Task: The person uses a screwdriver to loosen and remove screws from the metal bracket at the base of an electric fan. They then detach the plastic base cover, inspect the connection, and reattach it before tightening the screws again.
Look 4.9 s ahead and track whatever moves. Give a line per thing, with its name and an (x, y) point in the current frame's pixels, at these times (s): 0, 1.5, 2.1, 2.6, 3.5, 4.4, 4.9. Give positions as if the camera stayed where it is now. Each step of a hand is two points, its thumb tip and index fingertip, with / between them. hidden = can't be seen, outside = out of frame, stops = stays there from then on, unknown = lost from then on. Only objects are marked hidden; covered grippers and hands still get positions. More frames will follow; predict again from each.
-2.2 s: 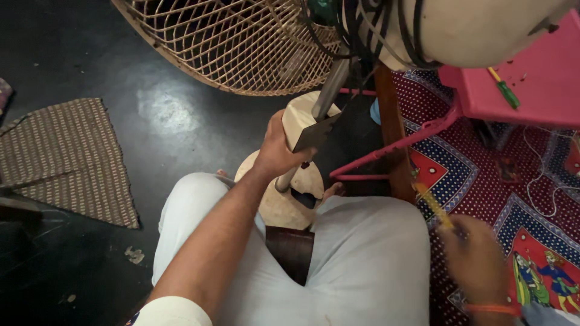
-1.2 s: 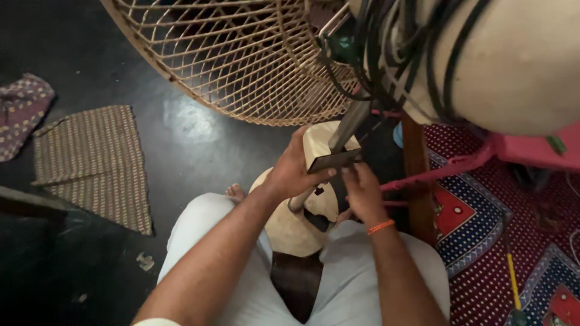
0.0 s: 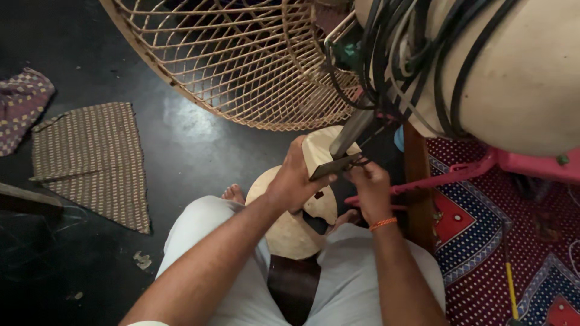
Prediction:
pedestal fan with wire cage: (366, 109) (363, 106) (361, 108) (360, 111) (363, 110) (355, 102) (357, 98)
left hand: (331, 178)/(314, 137) (329, 172)/(310, 130) (329, 173)/(297, 138) (329, 176)/(298, 137) (326, 182)/(312, 141) (321, 182)/(300, 142) (325, 194)/(307, 139)
right hand: (354, 168)/(348, 163) (348, 164)/(353, 165) (347, 165)/(349, 160) (342, 170)/(344, 164) (336, 177)/(326, 177) (331, 170)/(323, 173) (331, 174)/(323, 180)

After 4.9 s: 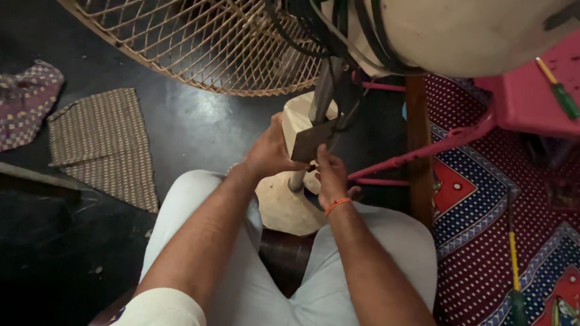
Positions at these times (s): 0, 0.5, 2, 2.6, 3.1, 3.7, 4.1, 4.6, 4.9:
cream plastic switch cover: (299, 120) (298, 119) (284, 117) (263, 97) (255, 85) (232, 68) (226, 64) stops
dark metal back plate: (314, 141) (316, 139) (314, 143) (316, 148) (322, 155) (339, 159) (346, 157) (343, 153) (339, 152)
pedestal fan with wire cage: (331, 59) (336, 63) (350, 67) (351, 65) (359, 53) (360, 75) (365, 76) (357, 84) (352, 83)
left hand: (309, 166)/(288, 110) (305, 155)/(283, 113) (283, 114)/(279, 99) (252, 93)/(246, 91) (254, 81)/(235, 84) (225, 54)/(236, 70) (221, 57)/(233, 65) (214, 58)/(233, 66) (214, 59)/(235, 66)
right hand: (322, 147)/(316, 155) (324, 146)/(321, 151) (286, 154)/(326, 131) (290, 155)/(326, 124) (301, 156)/(331, 128) (318, 157)/(346, 129) stops

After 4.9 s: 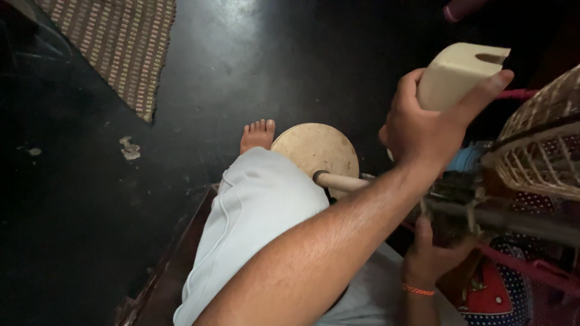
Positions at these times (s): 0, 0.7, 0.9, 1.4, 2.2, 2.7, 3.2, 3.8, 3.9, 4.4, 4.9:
dark metal back plate: (448, 233) (450, 237) (448, 237) (451, 236) (439, 226) (439, 229) (437, 224) stops
right hand: (421, 220)/(474, 213) (423, 223)/(470, 211) (421, 219)/(469, 212) (420, 223)/(468, 205) (409, 214)/(434, 207) (412, 217)/(433, 215) (412, 217)/(409, 218) (414, 215)/(419, 213) (415, 215)/(416, 213) (412, 213)/(414, 206) (408, 212)/(404, 210)

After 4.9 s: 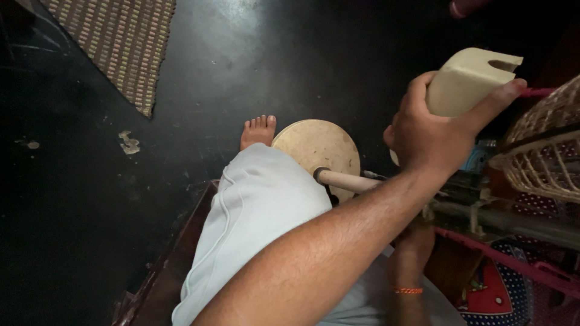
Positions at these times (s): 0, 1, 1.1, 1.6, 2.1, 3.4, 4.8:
cream plastic switch cover: (466, 84) (468, 86) (470, 86) (465, 71) (471, 78) (461, 122) (429, 177)
dark metal back plate: (440, 227) (438, 231) (438, 231) (426, 218) (432, 231) (426, 236) (417, 231)
left hand: (508, 102)/(445, 76) (506, 103)/(446, 78) (507, 106)/(446, 78) (504, 91)/(442, 64) (520, 89)/(446, 70) (495, 139)/(458, 95) (471, 197)/(457, 152)
right hand: (409, 216)/(405, 213) (393, 217)/(409, 208) (390, 213)/(403, 214) (393, 204)/(425, 206) (390, 213)/(406, 204) (387, 217)/(421, 206) (378, 219)/(430, 208)

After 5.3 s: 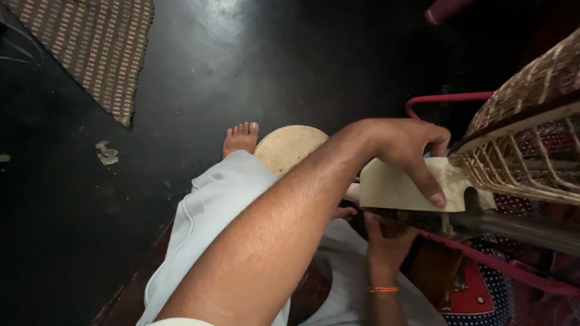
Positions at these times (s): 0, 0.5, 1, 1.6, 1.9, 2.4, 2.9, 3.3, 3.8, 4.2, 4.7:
cream plastic switch cover: (412, 186) (415, 192) (435, 187) (414, 170) (410, 161) (388, 167) (385, 167) (392, 170) (399, 180) stops
dark metal back plate: (399, 224) (396, 218) (390, 206) (395, 192) (399, 182) (372, 197) (372, 197) (373, 199) (372, 216) (375, 217) (374, 212)
pedestal fan with wire cage: (512, 186) (507, 186) (514, 175) (509, 148) (497, 143) (474, 152) (460, 149) (460, 151) (466, 150) (471, 150) (463, 153)
left hand: (434, 207)/(431, 165) (420, 211)/(455, 168) (413, 220)/(449, 170) (401, 214)/(429, 144) (394, 204)/(417, 139) (382, 176)/(386, 121) (378, 176)/(388, 150) (386, 196)/(395, 159) (390, 204)/(409, 166) (397, 202)/(406, 166) (387, 199)/(396, 149)
right hand: (369, 216)/(404, 205) (364, 208)/(399, 200) (368, 200)/(390, 186) (352, 191)/(355, 182) (349, 183)/(378, 163) (343, 193)/(360, 167) (340, 192)/(359, 166) (346, 196)/(356, 167) (334, 202)/(373, 191) (353, 212)/(392, 193) (373, 215)/(386, 200)

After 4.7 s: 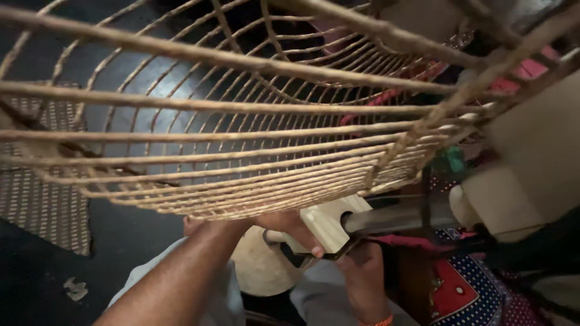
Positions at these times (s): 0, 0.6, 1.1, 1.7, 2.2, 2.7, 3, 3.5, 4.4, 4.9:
cream plastic switch cover: (326, 226) (332, 230) (337, 238) (325, 228) (323, 235) (315, 232) (304, 227) (309, 231) (311, 226) (309, 224)
dark metal back plate: (342, 251) (342, 260) (353, 263) (349, 260) (359, 259) (345, 257) (347, 258) (332, 263) (320, 264) (313, 260)
pedestal fan with wire cage: (390, 172) (391, 178) (401, 184) (402, 169) (422, 173) (414, 176) (406, 174) (397, 177) (374, 184) (365, 182)
left hand: (311, 256)/(318, 196) (305, 255)/(319, 204) (293, 239)/(303, 196) (312, 250)/(326, 208) (316, 259)/(335, 218) (309, 253)/(320, 214) (305, 249)/(320, 204) (301, 249)/(319, 201) (298, 250)/(309, 201) (299, 250)/(304, 201)
right hand: (340, 255)/(351, 233) (321, 266)/(371, 228) (324, 262)/(363, 232) (320, 265)/(374, 229) (350, 245)/(368, 224) (368, 229)/(347, 209) (352, 238)/(349, 218) (355, 234)/(345, 216) (339, 243)/(336, 229) (341, 242)/(337, 237)

